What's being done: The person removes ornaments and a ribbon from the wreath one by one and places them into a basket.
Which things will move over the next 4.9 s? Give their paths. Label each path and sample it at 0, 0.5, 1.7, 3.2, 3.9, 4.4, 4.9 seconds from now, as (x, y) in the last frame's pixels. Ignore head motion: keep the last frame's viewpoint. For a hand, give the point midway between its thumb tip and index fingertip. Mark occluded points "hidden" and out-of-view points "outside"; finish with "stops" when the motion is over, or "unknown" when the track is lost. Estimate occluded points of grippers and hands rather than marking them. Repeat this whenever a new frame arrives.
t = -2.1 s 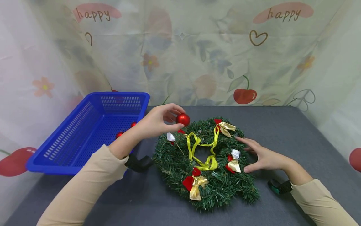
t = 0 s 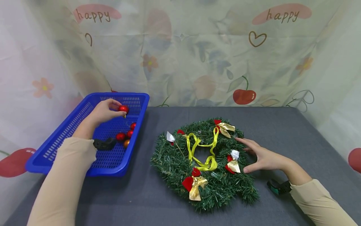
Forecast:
red ball ornament: (124, 110) (123, 116) hidden (92, 131) stops
left hand: (126, 110) (125, 117) (133, 110) (195, 130) (200, 136) (199, 141) (198, 142)

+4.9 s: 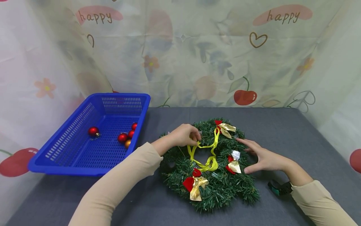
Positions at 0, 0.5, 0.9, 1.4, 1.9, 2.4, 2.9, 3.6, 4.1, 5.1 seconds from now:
yellow ribbon: (202, 151) (202, 151) (203, 151) (201, 152) (196, 148) (189, 142) (185, 137) (176, 128) (171, 121) (148, 103)
left hand: (198, 142) (199, 144) (198, 141) (199, 134) (188, 124) (177, 117) (173, 109) (164, 100) (158, 90) (137, 69)

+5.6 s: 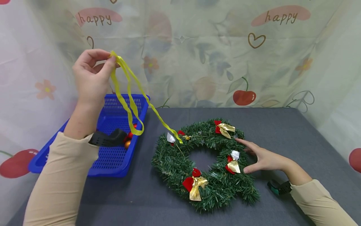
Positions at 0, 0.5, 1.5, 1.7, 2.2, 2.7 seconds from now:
yellow ribbon: (131, 96) (108, 91) (89, 101) (81, 103) (95, 111) hidden
left hand: (116, 58) (88, 50) (63, 69) (51, 72) (81, 82) unknown

